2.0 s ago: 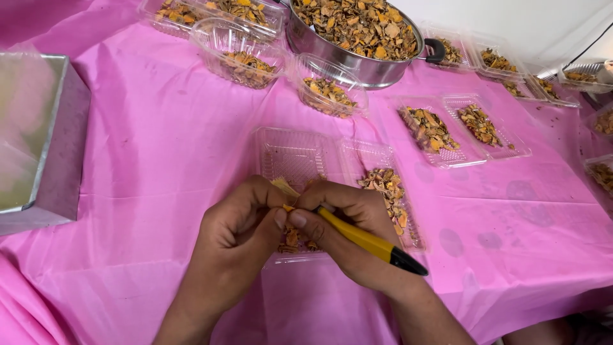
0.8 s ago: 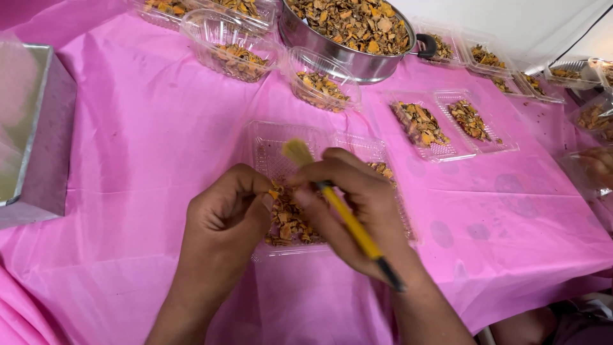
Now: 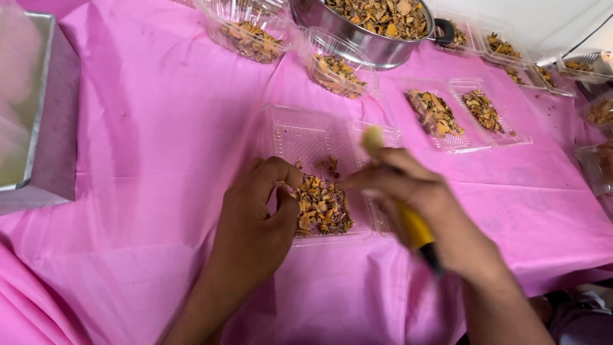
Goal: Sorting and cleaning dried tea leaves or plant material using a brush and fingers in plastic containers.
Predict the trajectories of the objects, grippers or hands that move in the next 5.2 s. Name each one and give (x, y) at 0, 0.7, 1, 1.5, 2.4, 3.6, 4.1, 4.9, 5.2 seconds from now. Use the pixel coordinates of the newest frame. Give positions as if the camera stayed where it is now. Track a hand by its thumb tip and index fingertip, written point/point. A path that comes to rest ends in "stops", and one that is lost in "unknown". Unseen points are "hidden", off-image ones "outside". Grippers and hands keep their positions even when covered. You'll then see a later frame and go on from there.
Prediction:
yellow-handled brush: (404, 205) (370, 202) (383, 195) (381, 209) (416, 234) (385, 205) (372, 207) (407, 256) (359, 222)
dried orange plant chip: hidden hidden (322, 197) (316, 190) (304, 185) (316, 191) (309, 192) (292, 182) (291, 182)
left hand: (283, 197)/(300, 190) (295, 208)/(302, 202) (317, 210)/(322, 208) (309, 201)/(308, 207) (294, 197)/(293, 204) (317, 203)/(316, 208) (309, 208)/(308, 211) (290, 196)/(279, 208) (291, 194)/(288, 203)
right hand: (364, 218)/(343, 191) (324, 216)/(319, 202) (324, 201)/(325, 183) (325, 202)/(323, 186) (372, 200)/(364, 194) (325, 189)/(325, 197) (316, 189)/(320, 197) (355, 226)/(348, 219) (330, 200)/(306, 179)

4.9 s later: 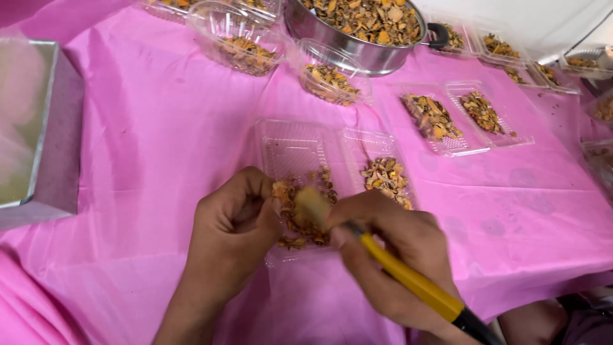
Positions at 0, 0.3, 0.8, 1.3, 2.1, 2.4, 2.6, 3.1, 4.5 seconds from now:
yellow-handled brush: (388, 261) (341, 228) (344, 227) (375, 221) (367, 230) (361, 231) (365, 229) (402, 269) (354, 227)
dried orange plant chip: (280, 190) (275, 190) (293, 206) (311, 203) (308, 200) (301, 206) (303, 208) (290, 192) hidden
left hand: (278, 204)/(267, 216) (278, 202)/(275, 211) (290, 214)/(284, 232) (303, 217)/(308, 204) (306, 216)/(300, 218) (301, 218)/(293, 229) (303, 218)/(302, 224) (285, 201)/(282, 216) (276, 199)/(285, 189)
right hand: (336, 232)/(330, 225) (312, 208)/(288, 188) (310, 211)/(301, 197) (315, 209)/(312, 206) (320, 203)/(319, 216) (307, 210)/(308, 216) (310, 210)/(312, 218) (352, 248)/(347, 231) (309, 216)/(305, 220)

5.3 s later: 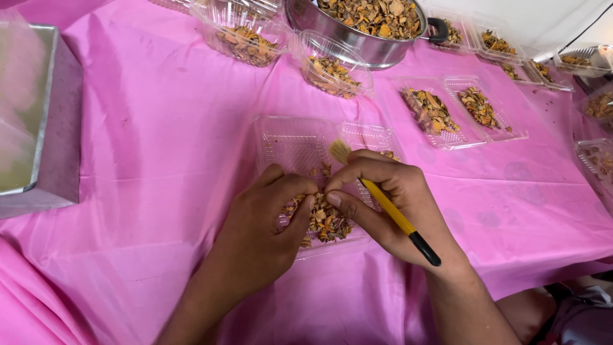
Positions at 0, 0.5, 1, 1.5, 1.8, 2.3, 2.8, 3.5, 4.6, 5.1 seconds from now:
yellow-handled brush: (383, 201) (377, 197) (378, 230) (375, 220) (339, 208) (357, 205) (358, 205) (399, 211) (323, 185) (357, 177)
dried orange plant chip: hidden (314, 190) (293, 178) (290, 180) (292, 182) (299, 189) (298, 193) (288, 191) hidden hidden
left hand: (311, 200)/(319, 196) (305, 195)/(313, 198) (287, 188)/(287, 196) (283, 190)/(277, 198) (290, 187)/(287, 201) (293, 198)/(295, 201) (297, 197)/(290, 213) (282, 200)/(278, 211) (274, 188)/(276, 177) (280, 190)/(285, 179)
right hand: (328, 196)/(327, 197) (320, 187)/(323, 193) (337, 204)/(358, 169) (340, 189)/(331, 185) (302, 186)/(298, 175) (304, 186)/(304, 180) (303, 188)/(302, 183) (349, 190)/(337, 182) (298, 191)/(292, 196) (308, 179)/(304, 182)

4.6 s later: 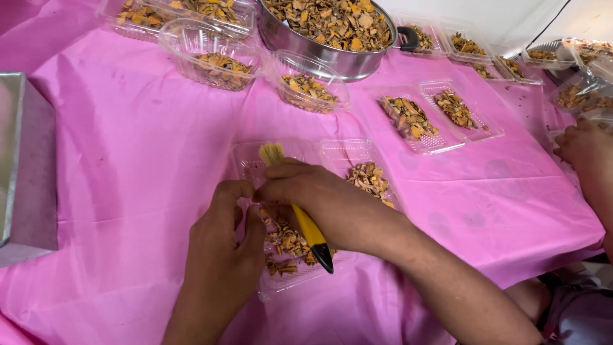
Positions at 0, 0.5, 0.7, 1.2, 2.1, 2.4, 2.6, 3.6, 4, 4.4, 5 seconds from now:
yellow-handled brush: (299, 210) (330, 200) (354, 205) (374, 227) (333, 250) (350, 235) (348, 237) (346, 240) (405, 199) (353, 230) (340, 229)
dried orange plant chip: hidden hidden (289, 212) (305, 221) (276, 215) (275, 215) (286, 227) hidden hidden hidden hidden
left hand: (252, 215)/(253, 204) (257, 218)/(261, 206) (274, 225)/(282, 213) (295, 236)/(305, 231) (276, 223)/(281, 233) (272, 225)/(277, 230) (280, 230)/(286, 233) (279, 227)/(281, 227) (249, 214)/(251, 209) (254, 213)/(256, 214) (257, 214)/(256, 217)
right hand: (274, 218)/(268, 224) (282, 207)/(278, 210) (295, 211)/(294, 204) (314, 221)/(310, 211) (288, 227)/(283, 217) (299, 221)/(291, 213) (294, 224)/(290, 221) (289, 220)/(288, 214) (363, 187)/(358, 193) (307, 233)/(299, 228) (297, 230)/(289, 230)

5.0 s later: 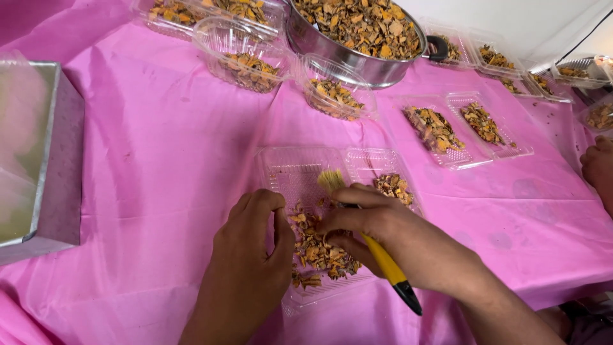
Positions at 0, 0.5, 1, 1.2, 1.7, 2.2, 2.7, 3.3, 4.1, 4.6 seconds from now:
yellow-handled brush: (372, 242) (401, 245) (395, 258) (418, 279) (428, 276) (424, 244) (438, 212) (474, 266) (404, 236) (466, 201)
dried orange plant chip: hidden (333, 238) (312, 238) (306, 229) (309, 225) (358, 235) (365, 200) (322, 195) (339, 209) hidden
left hand: (284, 219)/(282, 223) (325, 251)/(334, 249) (308, 254)/(303, 254) (301, 240)/(303, 241) (304, 239)/(304, 246) (329, 225)/(341, 217) (350, 213)/(353, 227) (324, 212)/(325, 222) (326, 227)/(329, 229) (277, 205)/(285, 193)
right hand: (326, 240)/(317, 239) (333, 242)/(340, 236) (331, 242)/(318, 227) (374, 269)/(385, 235) (375, 243)/(375, 241) (365, 243)/(360, 242) (375, 199)/(374, 192) (408, 246)/(414, 249) (355, 216)/(356, 208) (428, 186)/(428, 195)

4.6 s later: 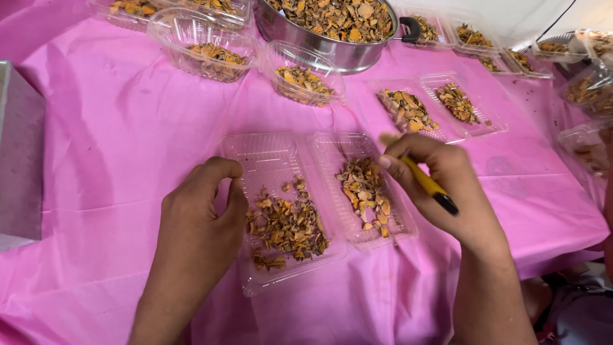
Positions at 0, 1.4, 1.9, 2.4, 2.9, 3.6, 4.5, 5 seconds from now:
yellow-handled brush: (420, 175) (336, 196) (333, 212) (328, 213) (353, 261) (328, 220) (332, 219) (342, 221)
dried orange plant chip: hidden (281, 195) (280, 203) (276, 193) (255, 184) (272, 200) (280, 214) (289, 217)
left hand: (235, 189)/(243, 177) (273, 202)/(284, 193) (270, 204)/(284, 205) (273, 202)/(280, 207) (253, 195)/(248, 211) (269, 207)/(255, 227) (278, 217)/(261, 244) (265, 212)/(272, 232)
right hand: (383, 162)/(384, 172) (286, 194)/(291, 196) (286, 205)/(290, 207) (281, 199)/(284, 200) (307, 233)/(305, 212) (288, 212)/(281, 189) (298, 208)/(283, 200) (307, 215)/(294, 209)

